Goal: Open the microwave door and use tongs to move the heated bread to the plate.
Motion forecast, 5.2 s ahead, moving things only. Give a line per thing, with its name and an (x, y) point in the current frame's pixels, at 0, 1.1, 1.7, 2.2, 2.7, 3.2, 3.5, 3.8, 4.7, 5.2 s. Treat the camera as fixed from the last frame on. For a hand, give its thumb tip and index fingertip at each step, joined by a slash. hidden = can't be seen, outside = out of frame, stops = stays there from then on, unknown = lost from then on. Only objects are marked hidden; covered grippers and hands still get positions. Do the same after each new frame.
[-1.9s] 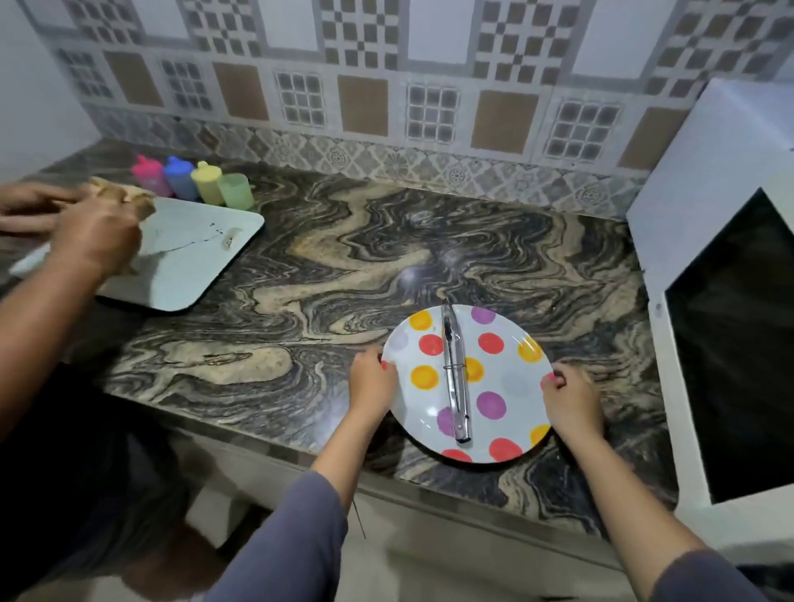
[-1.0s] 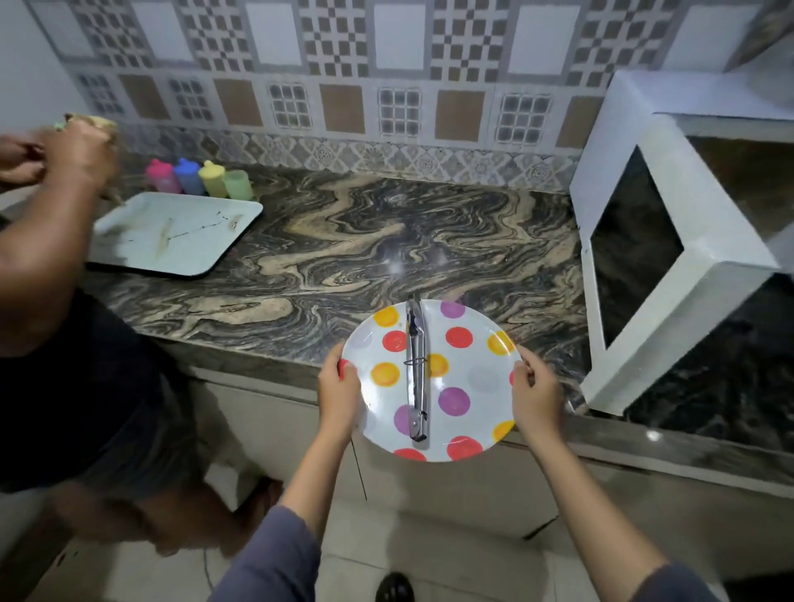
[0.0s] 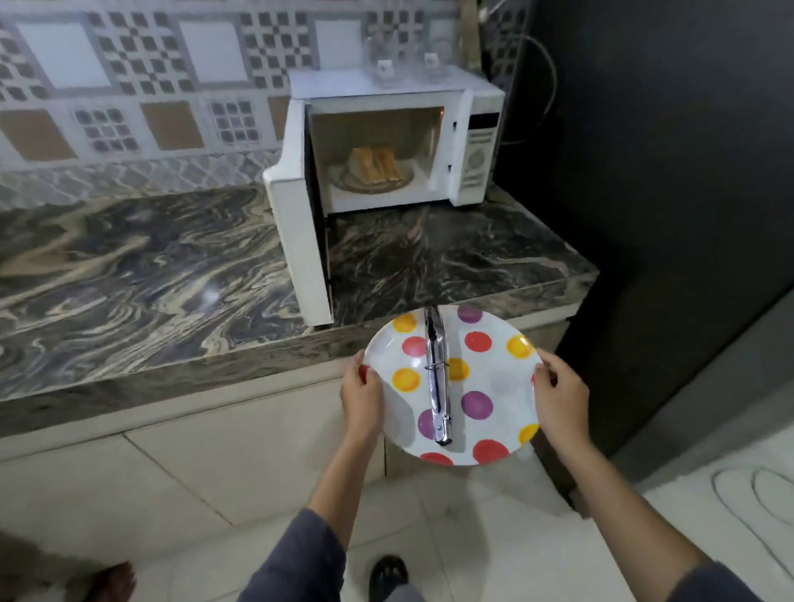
white polka-dot plate: (454, 385) (415, 240) (428, 242) stops
metal tongs: (437, 374) (404, 243) (417, 246) (414, 236) (405, 171) (400, 159) (402, 153) (408, 169) (382, 176) (375, 174)
left hand: (369, 372)/(371, 350) (364, 244)/(364, 238) (377, 252)/(371, 247) (379, 255)/(372, 250) (396, 155)/(399, 165) (372, 139)/(378, 143) (385, 136)/(390, 142) (391, 151)/(396, 158) (357, 257)/(347, 257) (358, 258)/(348, 255)
right hand: (542, 366)/(527, 352) (460, 228)/(457, 228) (465, 227)/(467, 229) (412, 239)/(418, 238) (417, 185)/(419, 182) (428, 186)/(433, 185) (414, 168)/(413, 177) (423, 185)/(422, 193) (382, 180)/(392, 184) (382, 178)/(386, 179)

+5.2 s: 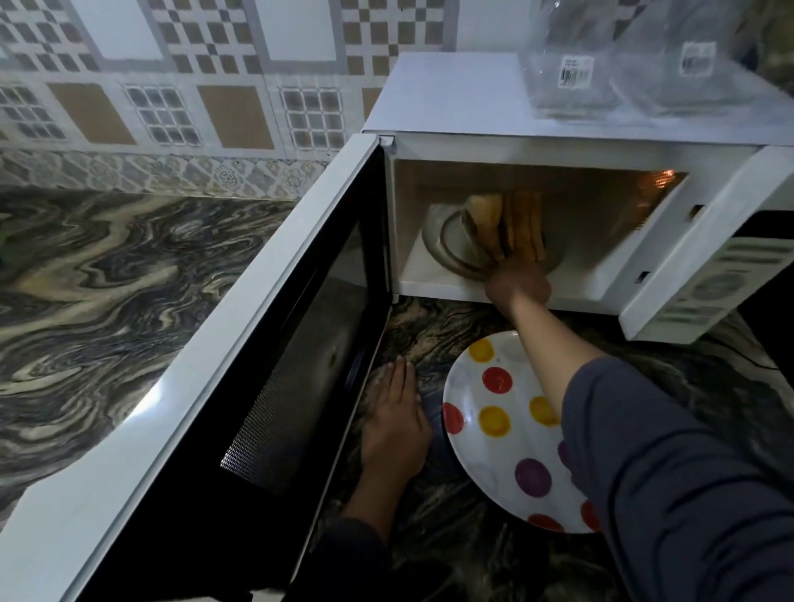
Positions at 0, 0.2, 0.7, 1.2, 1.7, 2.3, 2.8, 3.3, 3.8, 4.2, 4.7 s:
metal tongs: (494, 252) (504, 260) (574, 390) (629, 468) (598, 346) (534, 254) (535, 259) (543, 357) (569, 455) (584, 468) (590, 480)
stack of bread slices: (485, 223) (495, 234) (565, 345) (625, 423) hidden hidden hidden (629, 421) stops
stack of bread slices: (525, 225) (525, 225) (525, 225) (525, 225) (525, 225) (525, 222) (525, 229) (536, 308) (563, 407) (583, 418) (581, 409)
left hand: (416, 406)/(408, 380) (416, 406)/(408, 382) (408, 399)/(395, 360) (427, 400)/(418, 363) (432, 407)/(419, 365) (426, 401)/(422, 376) (424, 402)/(422, 380) (425, 400)/(418, 370) (419, 399)/(416, 372) (419, 402)/(416, 371) (421, 443)/(413, 408)
right hand: (502, 266)/(510, 261) (506, 279)/(517, 285) (568, 416)/(598, 410) (618, 494)/(662, 513) (578, 372)/(628, 372) (551, 264)/(554, 265) (542, 280)/(553, 280) (536, 377)/(564, 364) (558, 484)/(593, 479) (575, 496)/(605, 507) (577, 508)/(622, 509)

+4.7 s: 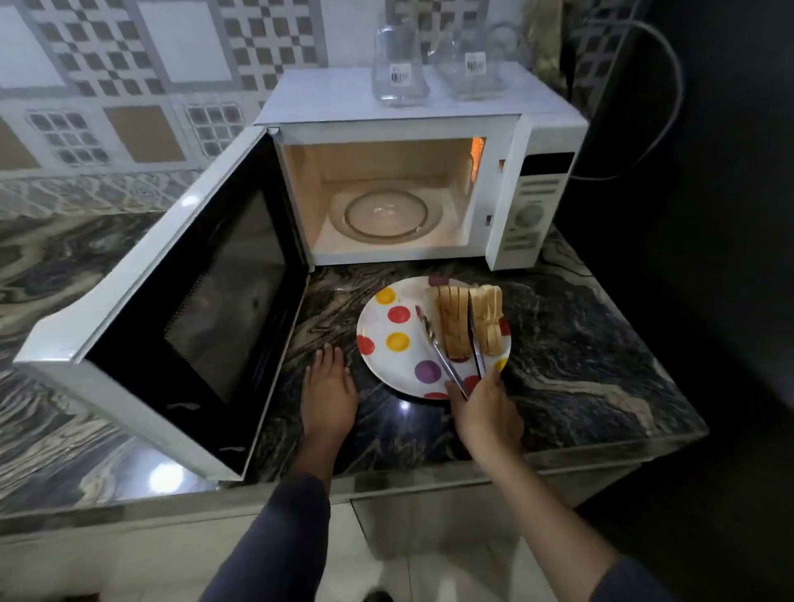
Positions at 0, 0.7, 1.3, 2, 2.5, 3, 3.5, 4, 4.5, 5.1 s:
white polka-dot plate: (433, 338) (433, 338) (433, 338) (433, 338) (433, 338) (433, 338) (433, 338) (432, 338) (436, 347) (455, 392)
metal tongs: (459, 355) (482, 410) (497, 387) (477, 365) (407, 335) (415, 338) (411, 337) (413, 342) (414, 346) (430, 396)
stack of bread slices: (488, 318) (488, 318) (488, 318) (488, 318) (488, 318) (488, 318) (488, 318) (484, 320) (488, 327) (517, 371)
stack of bread slices: (454, 320) (454, 320) (454, 320) (454, 320) (454, 320) (454, 320) (454, 320) (451, 321) (454, 327) (475, 373)
left hand: (343, 368)/(334, 346) (468, 399)/(482, 397) (457, 360)/(453, 348) (462, 338)/(464, 329) (373, 279)/(390, 297) (348, 362)/(335, 341) (349, 362)/(334, 344) (367, 343)/(363, 338) (363, 343)/(370, 335) (372, 397)/(377, 381)
right hand: (451, 375)/(485, 373) (496, 461)/(494, 452) (579, 423)/(564, 412) (488, 389)/(477, 360) (415, 353)/(412, 362) (409, 340)/(421, 349) (417, 327)/(427, 321) (506, 331)/(515, 322) (505, 344)/(501, 334) (529, 386)/(523, 368)

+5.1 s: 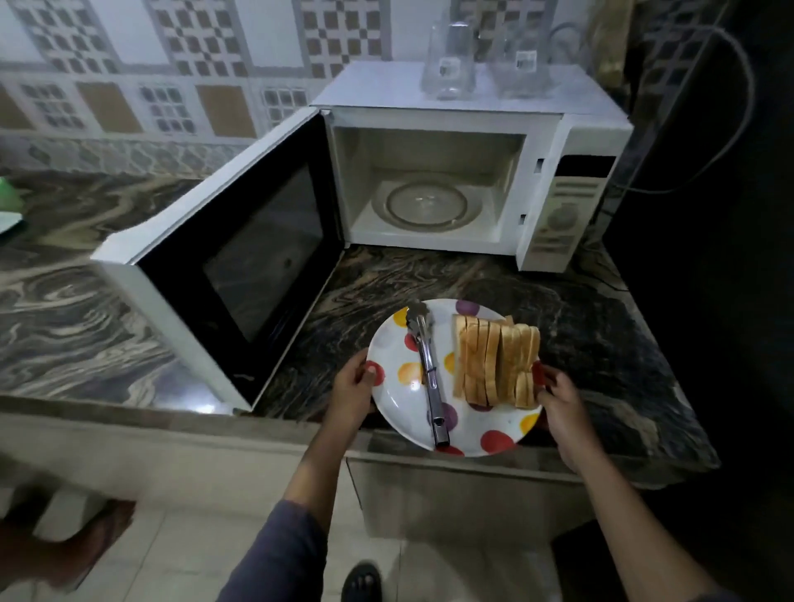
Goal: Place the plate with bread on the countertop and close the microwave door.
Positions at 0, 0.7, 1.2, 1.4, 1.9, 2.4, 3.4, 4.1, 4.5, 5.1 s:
white polka-dot plate: (455, 376) outside outside outside (78, 357) (168, 304) (178, 293) stops
metal tongs: (429, 374) outside outside outside (4, 363) (115, 295) (114, 287) (114, 287) (114, 287) hidden
stack of bread slices: (517, 365) (372, 561) (80, 557) (19, 494) (119, 322) (209, 285) (197, 280) stops
stack of bread slices: (476, 360) (318, 592) outside outside (69, 331) (169, 283) stops
white microwave door with dark window: (248, 254) (248, 254) (248, 254) (248, 254) (248, 254) (248, 254) (248, 254) (262, 251) (359, 241) (408, 208)
left hand: (375, 364)/(382, 351) outside outside outside outside (83, 302)/(95, 291) (105, 241)/(120, 230) (216, 183)/(249, 186) (379, 181)/(398, 175) (476, 147)/(480, 133)
right hand: (531, 383)/(528, 366) (405, 556)/(392, 530) (140, 547)/(124, 530) (76, 491)/(70, 472) (138, 329)/(142, 316) (212, 296)/(217, 287) (160, 250)/(174, 229) (126, 252)/(167, 236) (400, 245)/(416, 218) (538, 166)/(546, 146)

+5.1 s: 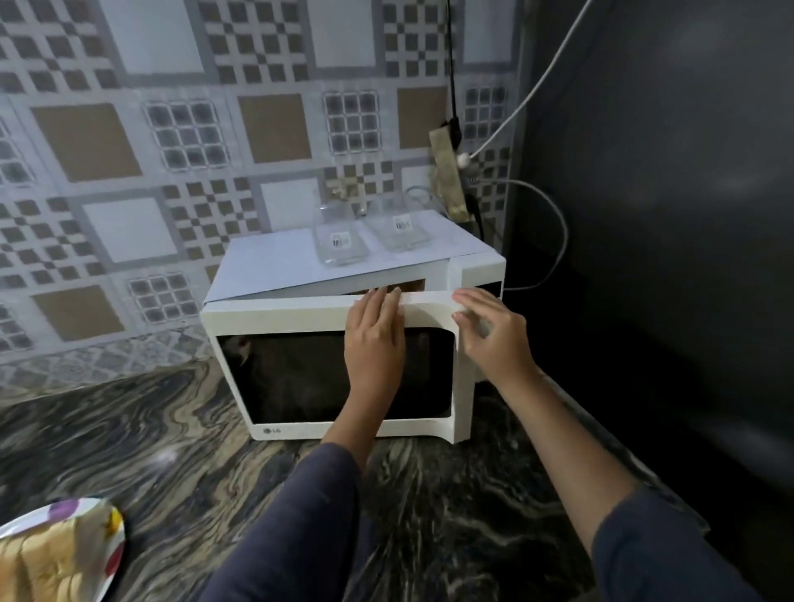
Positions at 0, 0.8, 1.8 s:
white microwave door with dark window: (337, 370) (342, 357) (337, 352)
left hand: (397, 309)/(394, 294) (430, 337)/(407, 320) (446, 327)/(462, 348)
right hand: (458, 314)/(457, 295) (449, 286)/(457, 248) (451, 271)/(456, 266)

